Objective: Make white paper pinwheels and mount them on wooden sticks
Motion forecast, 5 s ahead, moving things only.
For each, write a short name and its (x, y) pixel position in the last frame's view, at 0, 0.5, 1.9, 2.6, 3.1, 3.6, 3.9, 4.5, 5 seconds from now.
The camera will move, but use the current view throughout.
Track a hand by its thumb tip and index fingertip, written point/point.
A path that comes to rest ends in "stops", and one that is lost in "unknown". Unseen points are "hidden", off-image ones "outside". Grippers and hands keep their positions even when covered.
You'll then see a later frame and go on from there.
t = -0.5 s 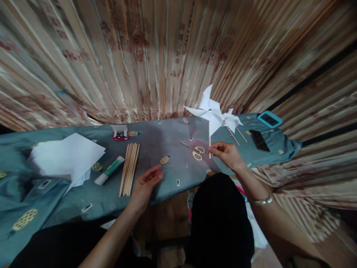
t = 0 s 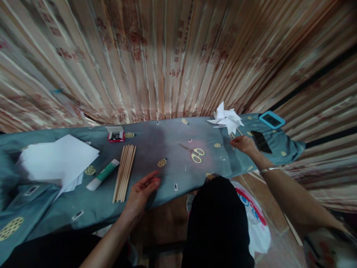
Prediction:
square white paper sheet: (71, 160) (71, 160) (71, 160) (71, 160) (71, 160) (72, 163) (72, 161) (97, 157) (150, 171)
right hand: (230, 143)/(232, 144) (230, 141)/(232, 142) (150, 195)/(153, 199) unknown

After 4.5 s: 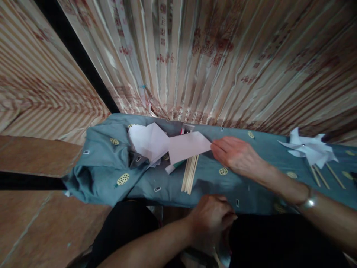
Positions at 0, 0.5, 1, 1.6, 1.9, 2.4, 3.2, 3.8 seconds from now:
square white paper sheet: (188, 146) (225, 174) (237, 185) (232, 183) (229, 183) (220, 178) (218, 179) (223, 180)
left hand: (236, 219)/(233, 220) (255, 216)/(261, 203) (242, 202)/(243, 201) (233, 191)/(225, 199) (231, 188)/(223, 183) (225, 208)/(231, 192) (218, 213)/(222, 191) (215, 211)/(221, 190)
right hand: (213, 150)/(213, 151) (259, 205)/(254, 211) (254, 194)/(248, 194) (238, 179)/(235, 182) (230, 174)/(228, 176) (220, 169)/(219, 170) (220, 168)/(219, 170) (234, 184)/(239, 167)

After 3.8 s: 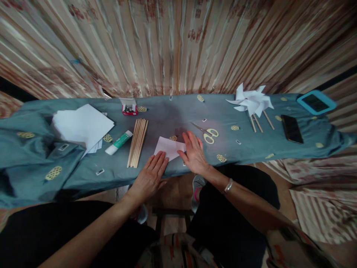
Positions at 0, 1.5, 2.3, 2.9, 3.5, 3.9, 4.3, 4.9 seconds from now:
square white paper sheet: (168, 150) (169, 147) (175, 148) (172, 148) (169, 147) stops
left hand: (165, 178)/(168, 159) (160, 172)/(153, 154) (165, 160)/(170, 159) (158, 155)/(158, 146) (180, 169)/(179, 151) stops
right hand: (179, 151)/(182, 134) (190, 143)/(190, 144) (192, 155)/(181, 149) (187, 151)/(186, 149) (187, 149)/(182, 146) (186, 148)/(180, 146) (185, 147)/(180, 146) (181, 153)/(182, 139)

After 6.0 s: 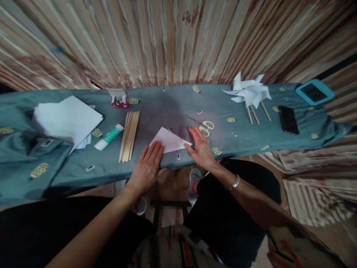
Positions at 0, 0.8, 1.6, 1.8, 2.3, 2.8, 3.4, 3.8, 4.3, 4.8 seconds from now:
square white paper sheet: (166, 141) (164, 143) (163, 115) (160, 120) (163, 125) (159, 125) (146, 110) (129, 96) (143, 102) (147, 106)
scissors with pale yellow handles: (201, 124) (201, 124) (201, 124) (201, 124) (201, 124) (201, 124) (201, 126) (182, 134) (174, 141) (174, 141)
left hand: (166, 167)/(164, 147) (152, 185)/(145, 167) (124, 146)/(142, 143) (133, 127)/(136, 126) (154, 136)/(151, 140) (143, 128)/(142, 134) (129, 118)/(128, 127) (117, 110)/(116, 112) (129, 117)/(129, 117) (133, 118)/(133, 124)
right hand: (186, 143)/(188, 128) (189, 138)/(187, 127) (182, 127)/(175, 127) (181, 128)/(174, 130) (181, 136)/(174, 135) (183, 139)/(175, 131) (205, 132)/(203, 125) (185, 140)/(181, 133) (175, 149)/(168, 147) (173, 149)/(168, 147)

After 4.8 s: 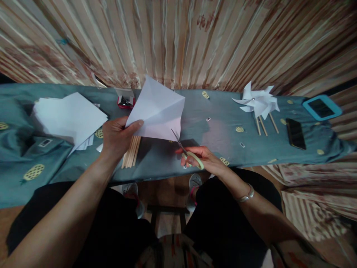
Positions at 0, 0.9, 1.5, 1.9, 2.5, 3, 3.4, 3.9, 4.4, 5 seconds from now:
square white paper sheet: (158, 111) (158, 112) (163, 116) (163, 116) (165, 118) (165, 118) (167, 121) (168, 122) stops
left hand: (142, 123)/(141, 128) (143, 123)/(142, 127) (145, 125)/(143, 130) (146, 125)/(145, 128) (149, 128)/(148, 131) (149, 128)/(148, 130) (151, 130)/(150, 132) (153, 131)/(151, 131) stops
right hand: (184, 160)/(176, 155) (181, 161)/(176, 156) (181, 162)/(176, 156) (180, 161)/(175, 156) (180, 160)/(175, 155) (179, 160)/(175, 155) (179, 162)/(176, 152) stops

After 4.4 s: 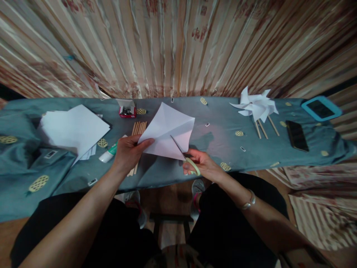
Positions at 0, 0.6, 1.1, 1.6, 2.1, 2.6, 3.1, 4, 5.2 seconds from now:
square white paper sheet: (169, 132) (169, 132) (169, 131) (157, 122) (178, 159) (186, 126) (155, 135) (135, 122) (137, 122)
scissors with pale yellow handles: (185, 158) (185, 158) (185, 157) (209, 153) (203, 139) (212, 123) (183, 134) (165, 168) (164, 166)
left hand: (154, 140)/(153, 139) (154, 141)/(153, 140) (155, 141)/(153, 141) (145, 134)/(144, 134) (165, 155)/(163, 152) (151, 141)/(157, 128) (159, 143)/(152, 132) (145, 132)/(141, 130) (148, 134)/(144, 132)
right hand: (179, 168)/(175, 155) (179, 167)/(176, 156) (178, 168)/(175, 155) (209, 164)/(201, 159) (194, 152)/(194, 136) (196, 129)/(199, 123) (171, 144)/(176, 135) (156, 180)/(159, 178) (156, 177)/(158, 176)

